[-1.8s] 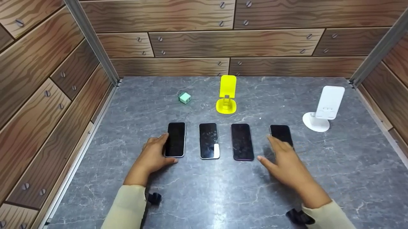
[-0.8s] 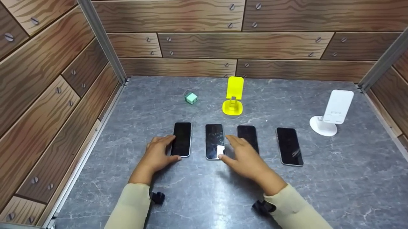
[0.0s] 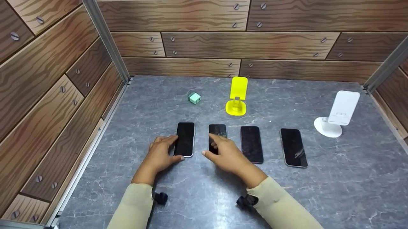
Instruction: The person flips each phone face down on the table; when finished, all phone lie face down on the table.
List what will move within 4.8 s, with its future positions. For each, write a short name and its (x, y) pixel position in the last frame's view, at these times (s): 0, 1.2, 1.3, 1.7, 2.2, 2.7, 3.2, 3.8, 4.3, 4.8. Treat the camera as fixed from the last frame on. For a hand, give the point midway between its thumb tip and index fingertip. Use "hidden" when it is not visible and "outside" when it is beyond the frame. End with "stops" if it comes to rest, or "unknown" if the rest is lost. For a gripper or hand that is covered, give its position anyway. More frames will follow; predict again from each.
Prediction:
light blue phone: (185, 139) (185, 139) (185, 139) (185, 139) (183, 137) (184, 137) (179, 137) (175, 138) (174, 143) (174, 144)
left hand: (188, 148) (187, 148) (187, 148) (187, 149) (187, 150) (187, 150) (185, 120) (179, 126) (177, 127) (177, 129)
right hand: (212, 144) (196, 148) (195, 148) (196, 147) (196, 143) (196, 148) (192, 147) (185, 151) (187, 155) (186, 155)

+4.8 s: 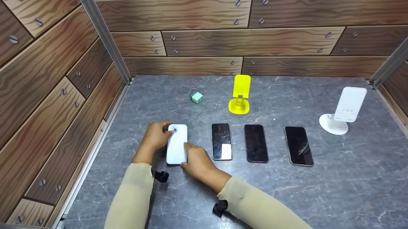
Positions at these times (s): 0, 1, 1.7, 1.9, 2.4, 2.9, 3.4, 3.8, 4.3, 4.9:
left hand: (180, 129) (182, 135) (182, 135) (182, 135) (183, 133) (221, 148) (224, 151) (223, 150) (224, 151) (222, 121)
right hand: (190, 155) (190, 156) (234, 140) (234, 143) (233, 143) (234, 143) (234, 143) (233, 142) (232, 152) (230, 152)

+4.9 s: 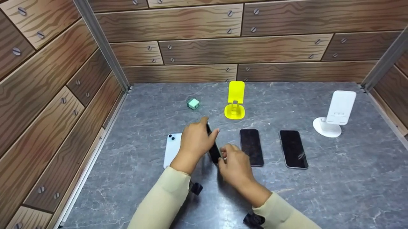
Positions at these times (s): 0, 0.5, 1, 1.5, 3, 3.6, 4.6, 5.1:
left hand: (218, 126) (213, 128) (214, 130) (214, 137) (215, 145) (218, 144) (255, 158) (256, 159)
right hand: (226, 157) (220, 160) (224, 156) (227, 157) (255, 148) (263, 152) (265, 150) (264, 157)

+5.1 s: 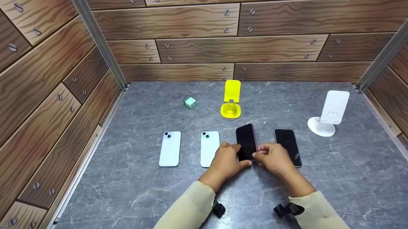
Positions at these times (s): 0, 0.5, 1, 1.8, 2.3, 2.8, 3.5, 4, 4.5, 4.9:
pink phone: (247, 142) (253, 140) (252, 145) (251, 144) (254, 148) stops
left hand: (251, 157) (254, 137) (253, 128) (249, 127) (249, 137) (250, 142) (251, 145) (251, 145) (260, 143) (288, 154)
right hand: (258, 156) (264, 155) (260, 160) (261, 155) (265, 158) (264, 160) (269, 156) (305, 147) (300, 150) (302, 151)

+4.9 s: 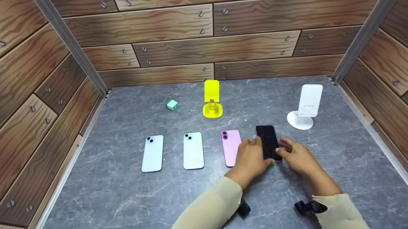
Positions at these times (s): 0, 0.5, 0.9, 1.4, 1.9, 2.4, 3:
left hand: (269, 149) (273, 155) (273, 153) (269, 132) (266, 129) (267, 130) (270, 134)
right hand: (282, 145) (283, 145) (282, 150) (284, 150) (279, 157) (290, 155) (286, 158)

